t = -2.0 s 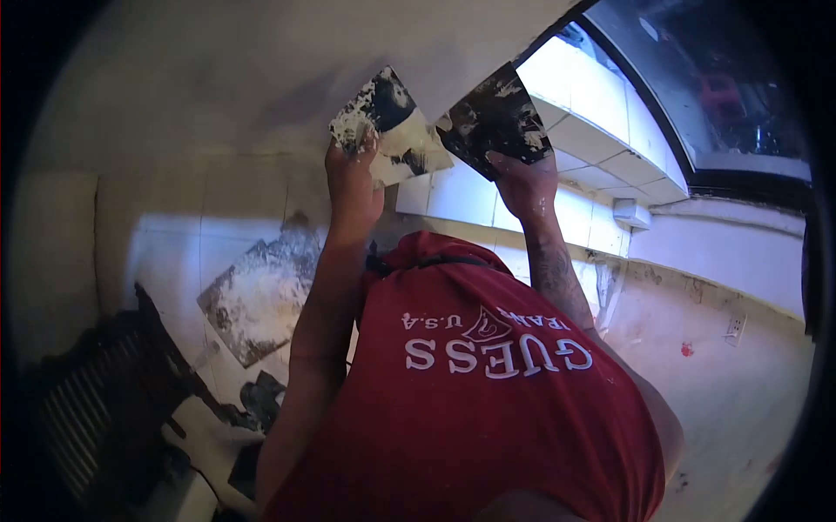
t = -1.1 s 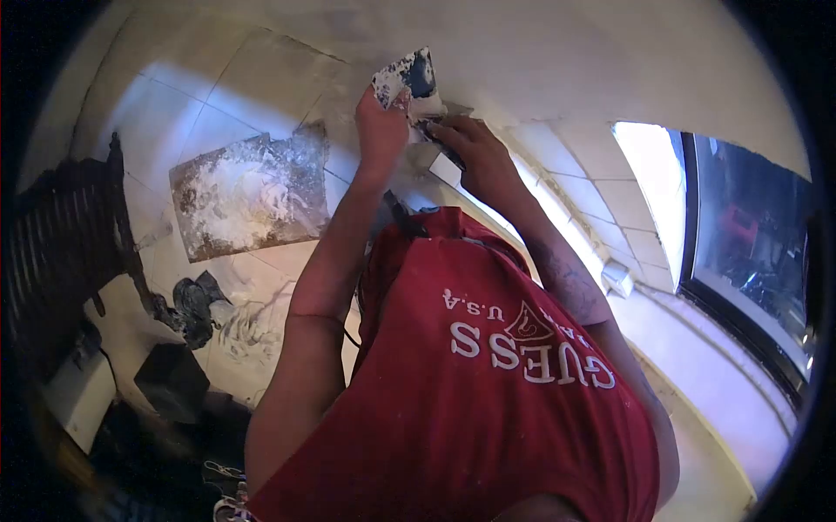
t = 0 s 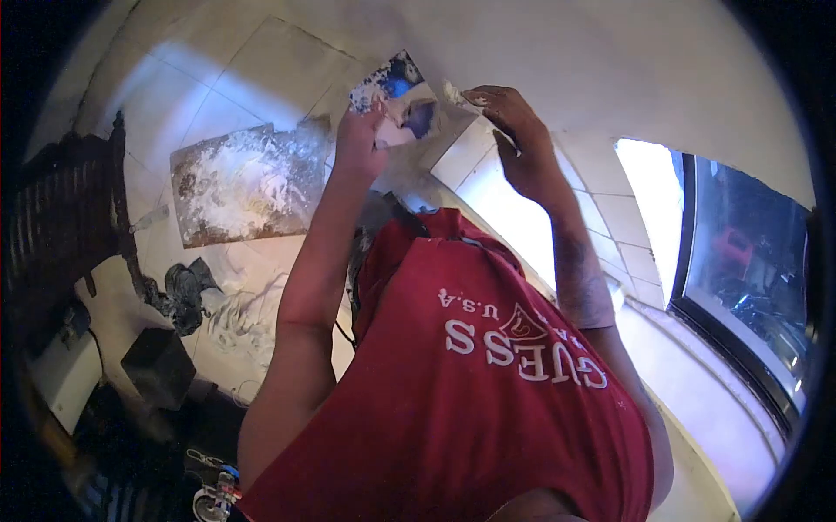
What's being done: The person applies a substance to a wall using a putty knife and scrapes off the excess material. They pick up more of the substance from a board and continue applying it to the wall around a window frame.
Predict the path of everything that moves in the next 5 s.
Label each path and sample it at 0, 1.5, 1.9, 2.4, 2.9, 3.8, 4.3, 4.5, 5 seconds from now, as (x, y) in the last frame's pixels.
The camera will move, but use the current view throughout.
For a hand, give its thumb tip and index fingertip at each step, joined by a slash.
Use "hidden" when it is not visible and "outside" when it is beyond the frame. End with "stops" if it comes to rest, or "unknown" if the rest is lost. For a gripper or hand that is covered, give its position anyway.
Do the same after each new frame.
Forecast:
putty-loaded metal scraper blade: (398, 99) (417, 67) (392, 76) (401, 83) (401, 79) (471, 128) (571, 122) (579, 122) (505, 77)
dark smeared metal scraper blade: (470, 104) (457, 107) (502, 116) (477, 126) (462, 122) (770, 279) (666, 220) (629, 204) (578, 168)
left hand: (388, 104)/(387, 94) (407, 78)/(397, 60) (373, 82)/(366, 64) (385, 90)/(375, 74) (395, 91)/(381, 70) (457, 123)/(461, 112) (547, 124)/(545, 99) (566, 113)/(566, 93) (492, 80)/(484, 54)
right hand: (503, 137)/(473, 105) (468, 146)/(440, 106) (513, 148)/(494, 105) (497, 155)/(471, 125) (475, 160)/(434, 130) (762, 297)/(778, 276) (666, 249)/(679, 213) (613, 223)/(640, 192) (580, 200)/(577, 156)

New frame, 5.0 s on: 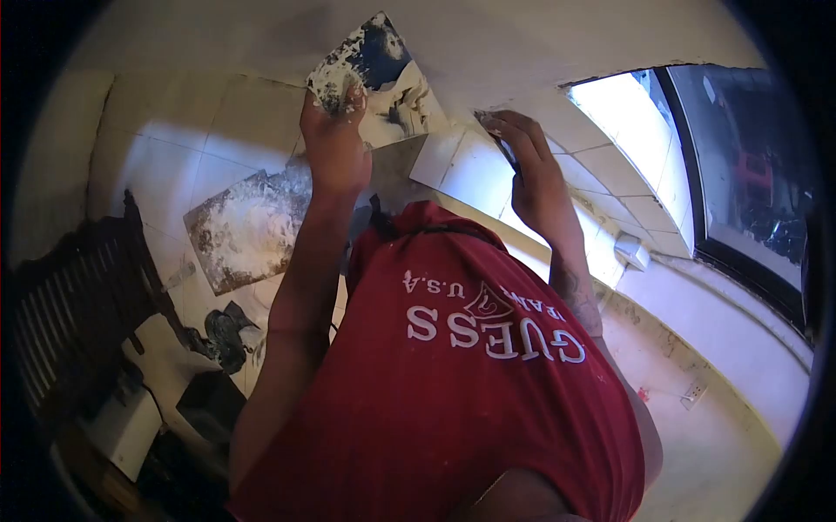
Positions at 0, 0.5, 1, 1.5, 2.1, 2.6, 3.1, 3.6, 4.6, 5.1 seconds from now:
putty-loaded metal scraper blade: (376, 84) (362, 82) (355, 114) (409, 125) (393, 133) (395, 132) (395, 136) (396, 133) (404, 133) (405, 135)
dark smeared metal scraper blade: (499, 138) (457, 122) (731, 177) hidden hidden hidden hidden hidden hidden (667, 195)
left hand: (364, 93)/(349, 73) (356, 92)/(340, 75) (342, 124)/(330, 103) (393, 127)/(394, 109) (381, 140)/(373, 117) (381, 131)/(380, 119) (386, 134)/(386, 123) (379, 131)/(378, 118) (390, 131)/(389, 120) (379, 156)/(380, 126)
right hand: (517, 169)/(489, 126) (456, 155)/(411, 130) (716, 224)/(749, 170) unknown

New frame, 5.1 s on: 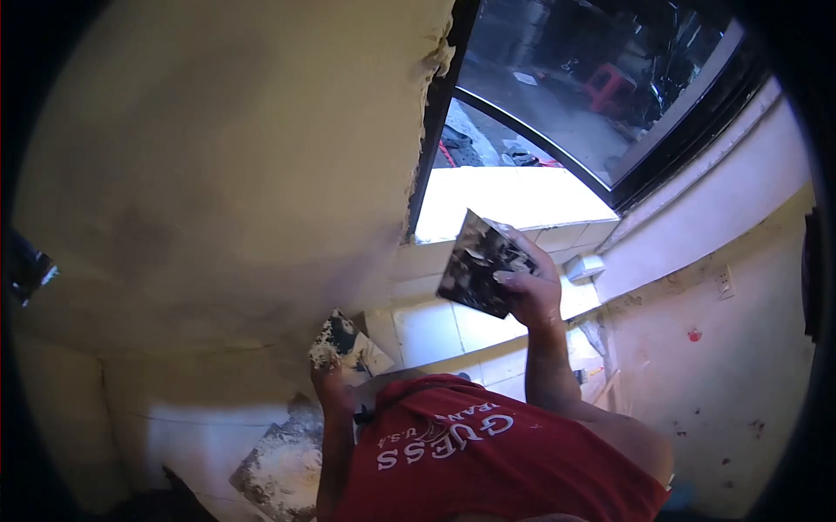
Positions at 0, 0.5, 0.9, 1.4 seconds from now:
dark smeared metal scraper blade: (485, 265) (528, 216) (514, 104) (451, 64)
right hand: (516, 280)/(498, 227) (541, 247)/(524, 212) (497, 139)/(538, 93) (425, 97)/(452, 28)

